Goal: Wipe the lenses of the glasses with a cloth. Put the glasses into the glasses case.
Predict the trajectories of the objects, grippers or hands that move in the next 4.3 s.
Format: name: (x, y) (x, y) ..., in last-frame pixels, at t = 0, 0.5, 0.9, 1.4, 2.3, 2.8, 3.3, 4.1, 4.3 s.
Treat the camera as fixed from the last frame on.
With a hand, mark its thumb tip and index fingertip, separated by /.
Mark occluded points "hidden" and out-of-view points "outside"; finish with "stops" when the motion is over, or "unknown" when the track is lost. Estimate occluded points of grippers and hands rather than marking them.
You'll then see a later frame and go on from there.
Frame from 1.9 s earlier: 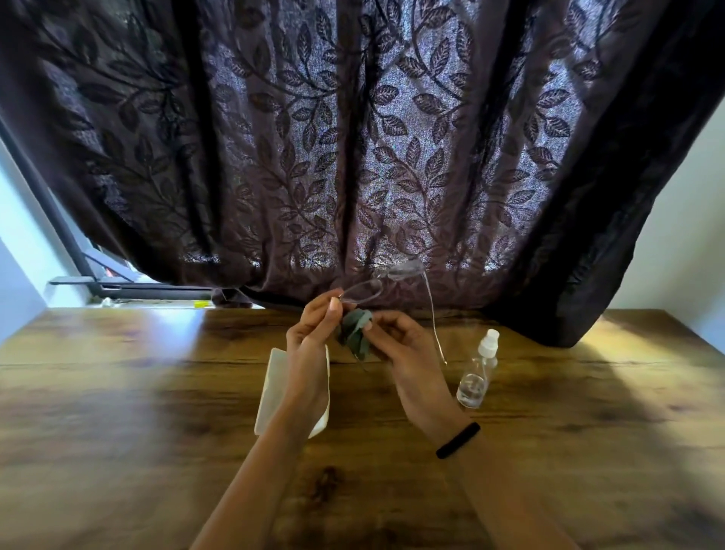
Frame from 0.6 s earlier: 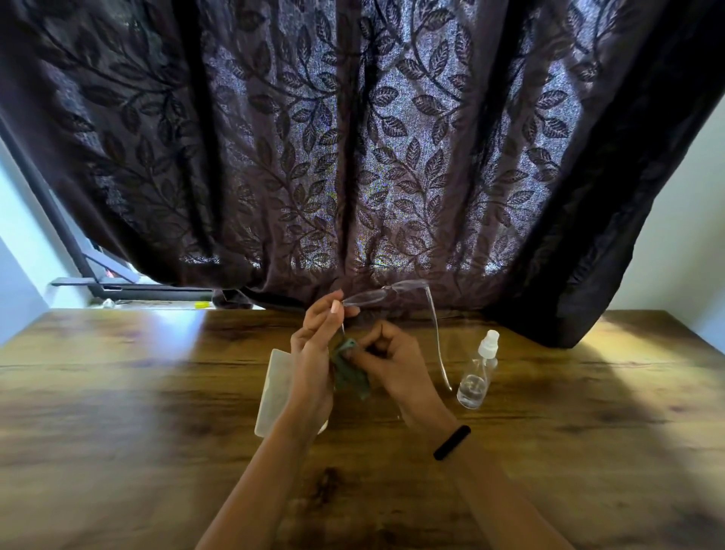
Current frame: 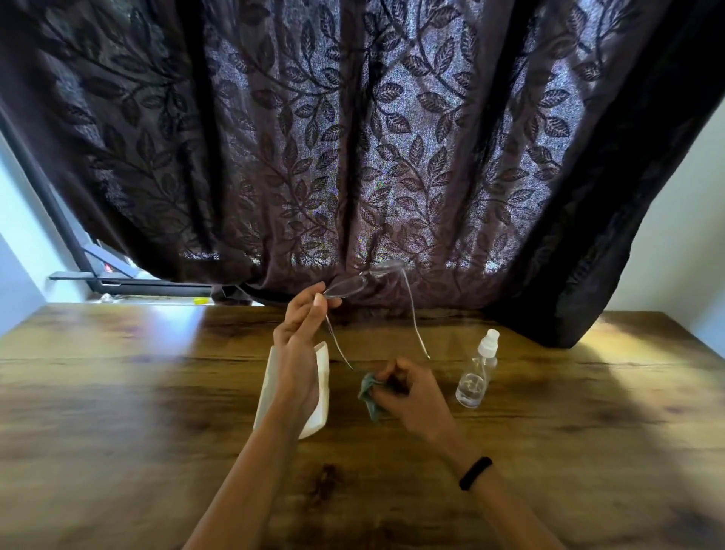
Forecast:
thin-framed glasses: (367, 278) (367, 279) (394, 329) (383, 351) (378, 354) (381, 356) (315, 348) (306, 382) (313, 385)
green cleaning cloth: (373, 395) (416, 423) stops
left hand: (328, 298)/(345, 294) (325, 308)/(342, 312) (344, 338)/(357, 331) (321, 347)/(345, 331) (331, 346)/(331, 309) (334, 359)/(348, 341) (270, 373)/(276, 368) (303, 408)/(299, 402) (310, 411)/(303, 407)
right hand: (368, 389)/(376, 380) (408, 387)/(410, 381) (453, 299)/(433, 315) (438, 333)/(431, 336) (423, 355)/(414, 341) (428, 350)/(430, 341) (356, 318)/(351, 306) (303, 336)/(302, 337) (311, 339)/(309, 342)

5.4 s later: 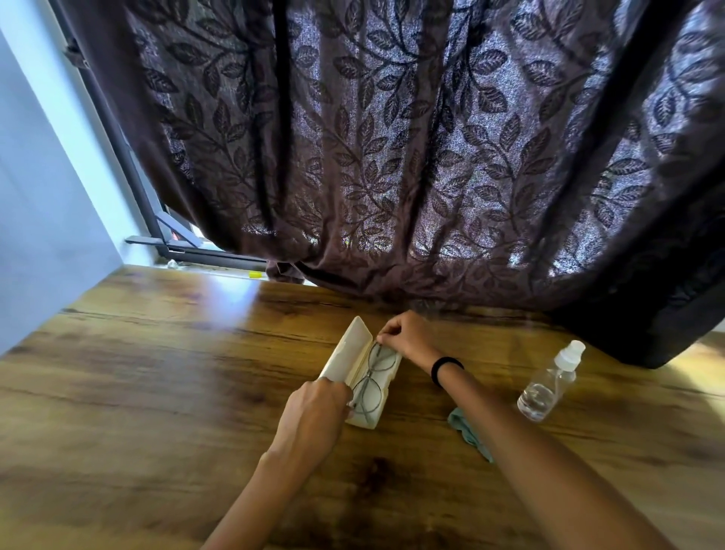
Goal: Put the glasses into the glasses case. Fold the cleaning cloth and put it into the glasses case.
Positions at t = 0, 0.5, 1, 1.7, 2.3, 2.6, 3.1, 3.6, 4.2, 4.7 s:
thin-framed glasses: (372, 380) (374, 380) (390, 354) (380, 383) stops
green cleaning cloth: (467, 431) (467, 431) (467, 431) (475, 426) (454, 410) (452, 385) (443, 373) (436, 372) (433, 393) (441, 377)
translucent white glasses case: (361, 373) (364, 373) (366, 364) (390, 382) stops
left hand: (357, 404)/(356, 386) (357, 396)/(359, 379) (394, 387)/(389, 367) (484, 431)/(484, 410) (459, 373)/(469, 370) (469, 367)/(467, 354) (443, 344)/(451, 352) (434, 341)/(443, 347) (455, 358)/(455, 352) (448, 347)/(451, 349)
right hand: (377, 336)/(379, 338) (397, 326)/(397, 329) (477, 389)/(473, 386) (483, 421)/(480, 415) (464, 379)/(471, 368) (479, 367)/(477, 360) (467, 379)/(469, 364) (485, 358)/(488, 350) (460, 353)/(455, 352) (460, 366)/(448, 357)

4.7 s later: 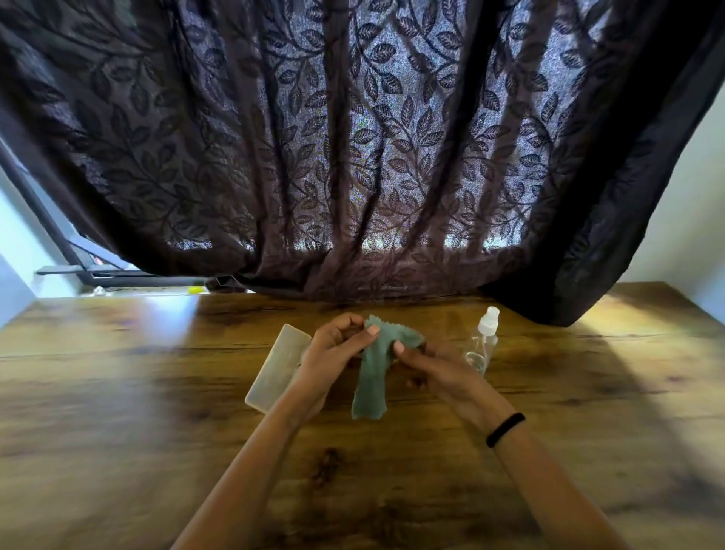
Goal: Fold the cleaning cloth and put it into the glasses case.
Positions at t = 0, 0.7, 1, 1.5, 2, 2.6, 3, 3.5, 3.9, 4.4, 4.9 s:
green cleaning cloth: (377, 359) (383, 354) (388, 398) stops
left hand: (376, 330)/(381, 331) (366, 349)/(366, 348) (378, 416)/(379, 408) (370, 374)/(368, 370) (366, 369)/(361, 364) (375, 402)/(379, 388) (377, 411)/(380, 385) (368, 382)/(367, 376) (366, 373)/(366, 365) (371, 385)/(371, 366) (375, 389)/(372, 379)
right hand: (391, 347)/(382, 340) (406, 344)/(398, 348) (407, 414)/(400, 412) (401, 381)/(404, 384) (399, 371)/(406, 365) (405, 401)/(406, 396) (404, 416)/(394, 391) (403, 380)/(399, 379) (402, 371)/(404, 364) (395, 391)/(397, 372) (398, 392)/(404, 384)

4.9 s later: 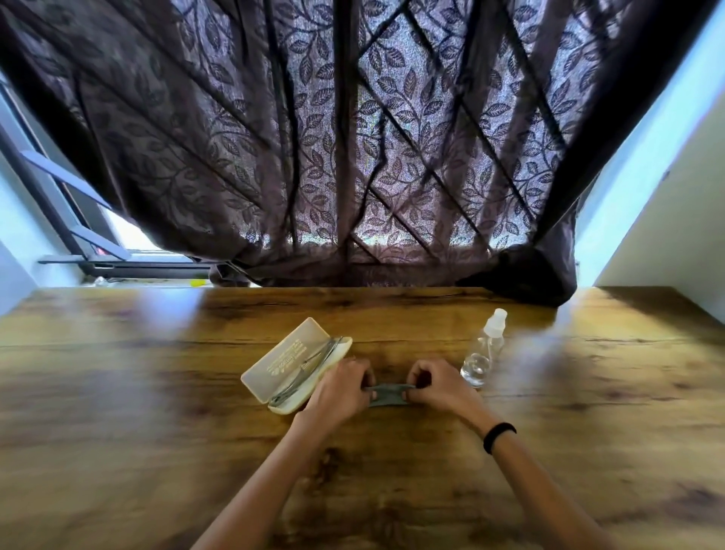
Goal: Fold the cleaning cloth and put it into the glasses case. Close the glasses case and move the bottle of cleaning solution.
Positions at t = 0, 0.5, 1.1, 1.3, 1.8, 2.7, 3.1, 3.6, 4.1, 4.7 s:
thin-framed glasses: (305, 372) (305, 372) (305, 372) (305, 372) (305, 372) (305, 372) (311, 402) hidden hidden hidden
green cleaning cloth: (390, 395) (367, 362) (289, 353) (295, 361) (306, 372) (322, 374) (325, 367) hidden hidden hidden
translucent white glasses case: (297, 365) (297, 365) (297, 365) (297, 365) (302, 373) (314, 379) (320, 383) (329, 382) (331, 384) (341, 380)
left hand: (377, 388)/(375, 378) (353, 361)/(346, 354) (270, 352)/(278, 352) (277, 361)/(281, 356) (301, 359)/(285, 321) (311, 353)/(308, 348) (337, 383)/(318, 350) (350, 399)/(331, 347) (362, 387)/(329, 350) (360, 363)/(334, 331)
right hand: (400, 392)/(407, 384) (381, 342)/(385, 333) (295, 332)/(298, 327) (298, 343)/(298, 325) (315, 353)/(315, 325) (336, 365)/(346, 338) (340, 357)/(351, 336) (353, 340)/(351, 346) (344, 344)/(351, 346) (350, 332)/(355, 330)

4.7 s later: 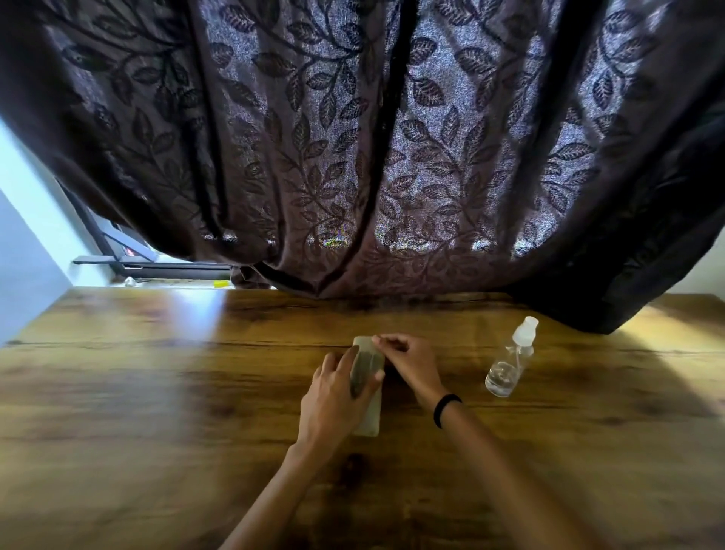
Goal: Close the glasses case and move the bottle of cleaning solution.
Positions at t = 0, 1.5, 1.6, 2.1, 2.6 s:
clear spray bottle: (511, 358) (508, 356) (499, 352) (408, 311) (391, 315)
left hand: (384, 369)/(357, 335) (513, 361)/(505, 335) (505, 356)/(495, 330) (420, 317)/(422, 305) (407, 314)/(402, 311)
right hand: (373, 337)/(377, 335) (522, 351)/(515, 341) (511, 344)/(503, 336) (418, 306)/(406, 304) (402, 314)/(392, 305)

